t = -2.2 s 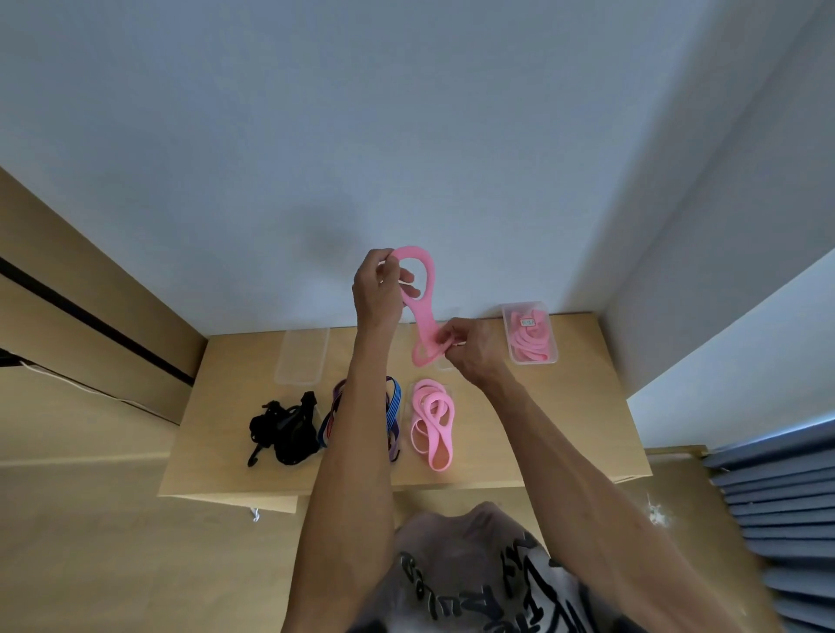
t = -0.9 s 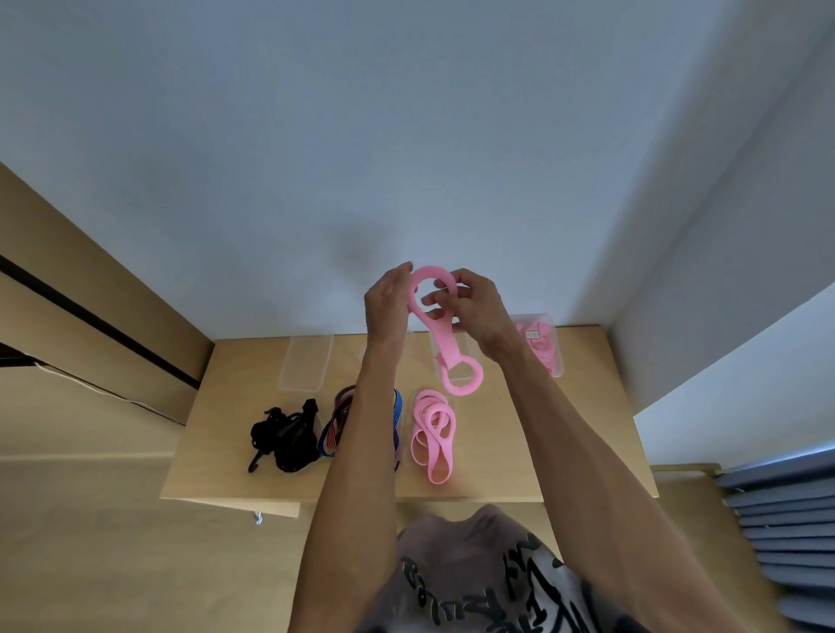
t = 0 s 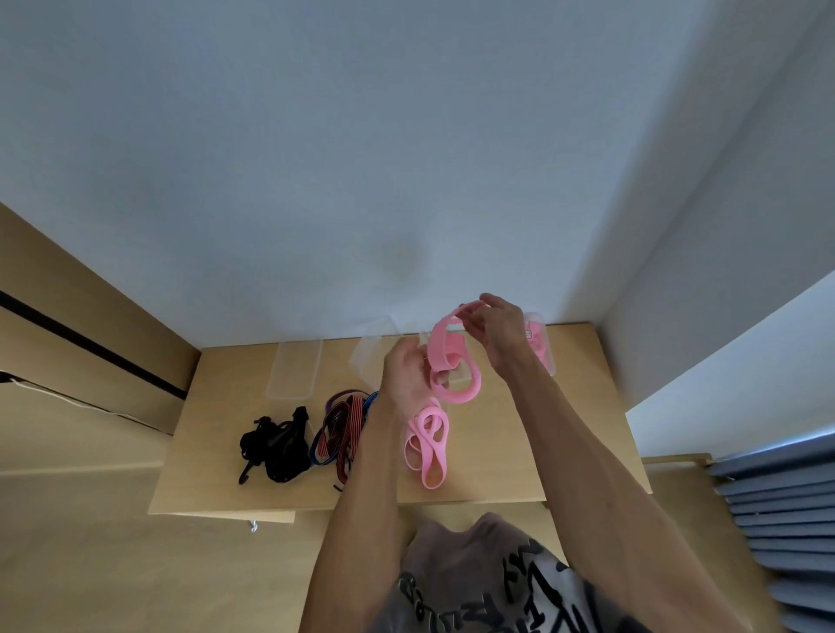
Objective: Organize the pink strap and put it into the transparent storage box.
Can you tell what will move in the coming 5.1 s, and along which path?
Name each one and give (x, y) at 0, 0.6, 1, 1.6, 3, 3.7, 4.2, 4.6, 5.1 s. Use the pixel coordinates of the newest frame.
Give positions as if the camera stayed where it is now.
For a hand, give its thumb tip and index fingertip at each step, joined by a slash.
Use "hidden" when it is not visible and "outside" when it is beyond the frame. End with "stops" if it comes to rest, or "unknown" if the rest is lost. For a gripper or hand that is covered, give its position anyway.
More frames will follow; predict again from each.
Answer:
pink figure-eight strap: (450, 351) (434, 347) (438, 343) (454, 336) (447, 340) (459, 349) (468, 357) (465, 389) (445, 338)
left hand: (432, 342)/(455, 350) (428, 329)/(430, 338) (430, 325)/(437, 345) (456, 350)/(449, 341) (418, 332)/(425, 332) (443, 333)/(436, 336) (451, 343)/(452, 352) (453, 389)/(449, 383) (438, 344)/(435, 343)
right hand: (475, 321)/(474, 300) (453, 341)/(453, 347) (444, 344)/(439, 348) (459, 336)/(458, 334) (456, 338)/(461, 330) (480, 328)/(474, 347) (475, 349)/(472, 346) (471, 385)/(476, 369) (458, 346)/(459, 332)

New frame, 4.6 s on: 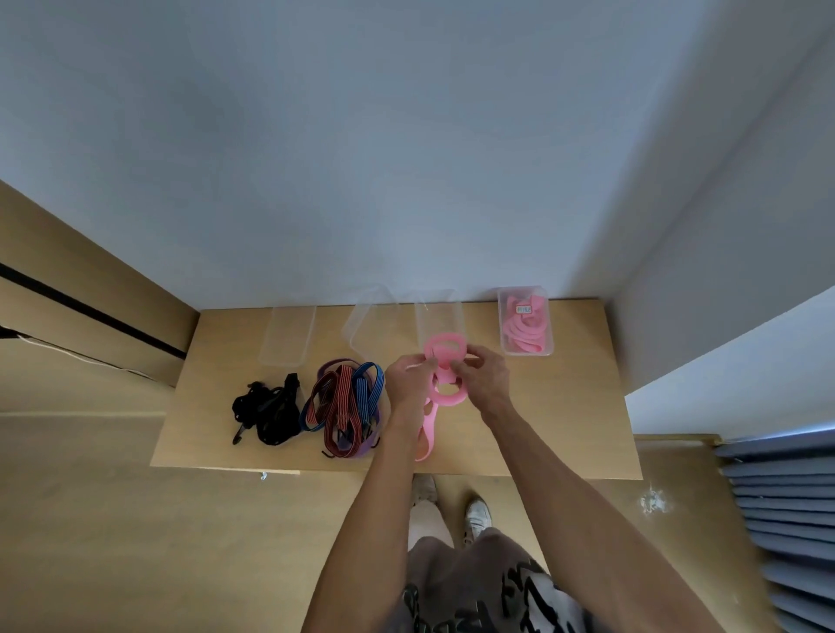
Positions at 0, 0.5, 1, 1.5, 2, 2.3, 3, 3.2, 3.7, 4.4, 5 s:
pink figure-eight strap: (446, 369) (441, 324) (439, 324) (443, 331) (450, 336) stops
pink figure-eight strap: (427, 431) (427, 431) (427, 431) (427, 431) (427, 431) (427, 431) (427, 431) (427, 431) (424, 413) (417, 397) (420, 345)
left hand: (435, 368)/(432, 361) (429, 317)/(426, 316) (425, 315)/(429, 320) (419, 324)/(421, 315) (435, 331)/(439, 315) (444, 341)/(439, 324) (433, 346)/(439, 317) (443, 340)/(441, 316) (418, 386)/(414, 385) (427, 358)/(416, 361) (419, 360)/(422, 358)
right hand: (454, 365)/(462, 347) (449, 321)/(452, 305) (446, 320)/(449, 313) (449, 329)/(444, 317) (456, 345)/(451, 321) (446, 348)/(449, 330) (464, 350)/(455, 319) (455, 343)/(448, 318) (441, 388)/(446, 382) (430, 370)/(431, 344) (401, 308)/(407, 317)

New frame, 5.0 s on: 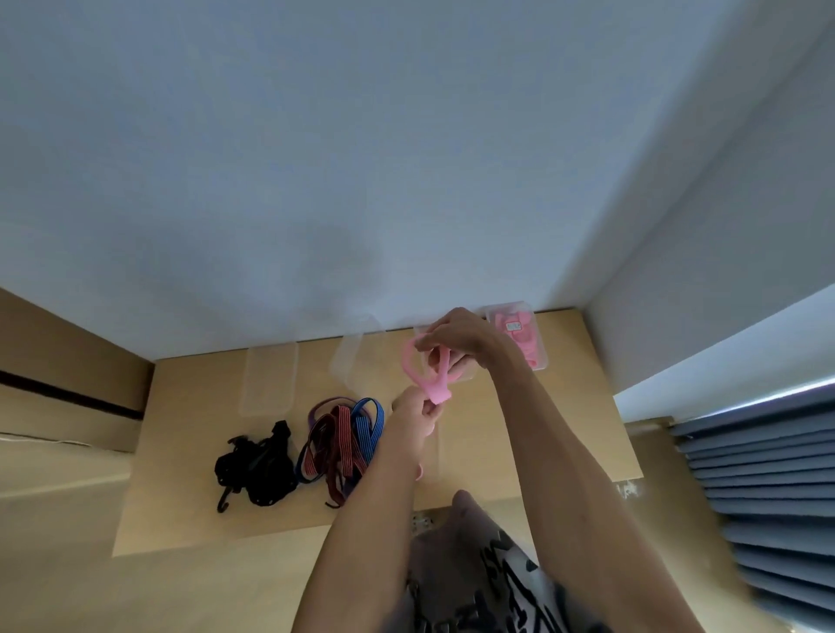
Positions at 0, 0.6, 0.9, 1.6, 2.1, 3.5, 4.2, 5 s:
pink figure-eight strap: (432, 378) (472, 312) (481, 323) (472, 381) (442, 387) (434, 328) (440, 333) (456, 362)
left hand: (435, 395)/(435, 391) (471, 320)/(478, 302) (457, 320)/(472, 308) (466, 341)/(462, 352) (435, 337)/(429, 336) (377, 279)/(412, 280) (442, 373)/(453, 380) (462, 392)/(465, 427)
right hand: (420, 346)/(425, 353) (483, 274)/(467, 279) (501, 277)/(482, 274) (487, 348)/(510, 326) (451, 350)/(461, 344) (442, 305)/(444, 276) (450, 292)/(447, 291) (453, 302)/(442, 310)

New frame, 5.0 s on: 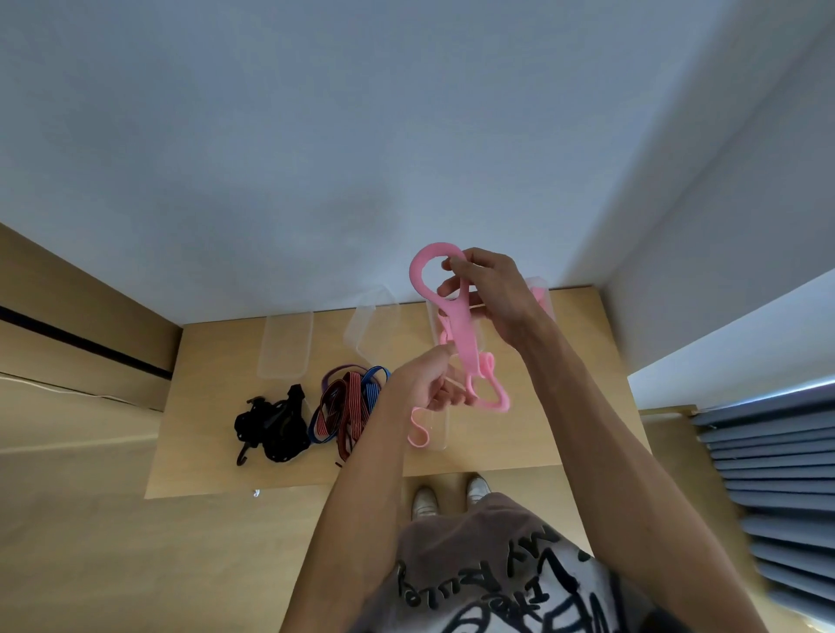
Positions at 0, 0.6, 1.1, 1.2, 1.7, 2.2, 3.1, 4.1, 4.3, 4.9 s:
pink figure-eight strap: (461, 328) (466, 322) (457, 312) (456, 307) (454, 312) (445, 290) (453, 297) (454, 329) (460, 336) (457, 323)
left hand: (466, 358)/(468, 393) (467, 349)/(473, 357) (442, 286)/(445, 280) (449, 282)/(451, 275) (454, 299)/(447, 287) (438, 278)/(439, 267) (417, 281)/(424, 292) (451, 329)/(436, 312) (458, 333)/(444, 313) (458, 318)/(439, 312)
right hand: (455, 263)/(444, 273) (470, 286)/(460, 296) (478, 296)/(475, 302) (477, 289)/(476, 294) (472, 289)/(467, 300) (442, 270)/(455, 286) (485, 282)/(485, 295) (459, 342)/(467, 330) (468, 324)/(461, 329) (464, 312)/(472, 302)

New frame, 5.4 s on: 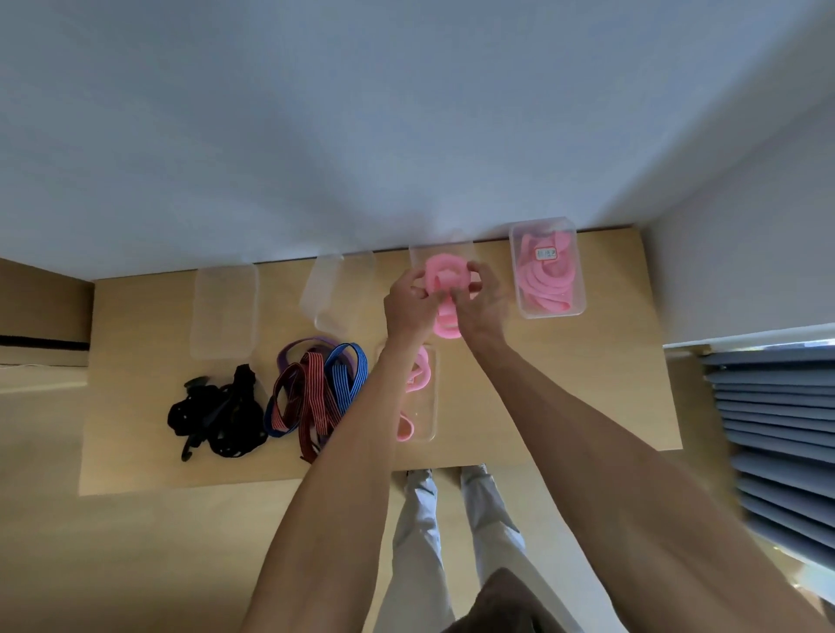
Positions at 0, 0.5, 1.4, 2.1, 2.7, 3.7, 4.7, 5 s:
pink figure-eight strap: (446, 291) (442, 278) (446, 274) (445, 280) (447, 277) (453, 291) stops
pale pink figure-eight strap: (416, 384) (416, 384) (416, 384) (416, 384) (416, 384) (405, 372) (415, 331) (452, 286)
left hand: (439, 289)/(434, 273) (435, 279)/(434, 270) (428, 273)/(429, 263) (438, 303)/(440, 280) (436, 302)/(440, 279) (387, 389)/(386, 388) (405, 330)/(407, 325) (433, 294)/(453, 271)
right hand: (458, 277)/(466, 266) (454, 279)/(462, 263) (456, 285)/(459, 273) (463, 309)/(455, 266) (468, 295)/(456, 268) (428, 388)/(423, 372) (459, 343)/(444, 350) (487, 274)/(478, 284)

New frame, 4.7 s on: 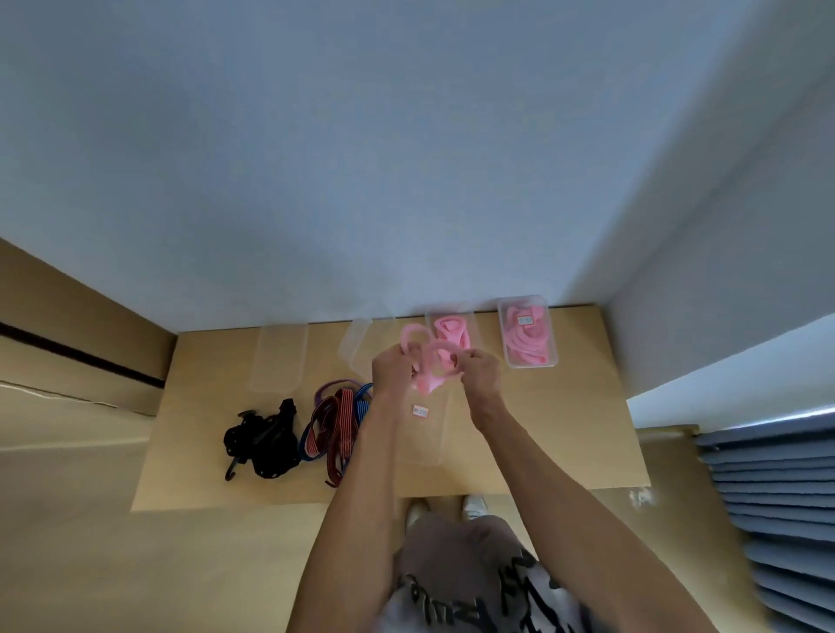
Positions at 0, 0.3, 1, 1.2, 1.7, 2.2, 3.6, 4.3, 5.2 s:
pale pink figure-eight strap: (428, 362) (455, 324) (464, 319) (459, 312) (447, 292) (442, 297) (445, 325) (456, 377) (454, 361)
left hand: (421, 358)/(423, 353) (442, 323)/(454, 310) (456, 311)/(454, 319) (443, 317)/(446, 302) (428, 289)/(433, 287) (399, 267)/(406, 260) (400, 311)/(393, 300) (447, 343)/(453, 345) (441, 386)/(458, 385)
right hand: (459, 366)/(448, 370) (475, 313)/(470, 318) (470, 290)/(471, 283) (458, 278)/(469, 266) (457, 290)/(468, 317) (479, 323)/(478, 338) (485, 310)/(484, 309) (432, 352)/(433, 351) (462, 340)/(451, 327)

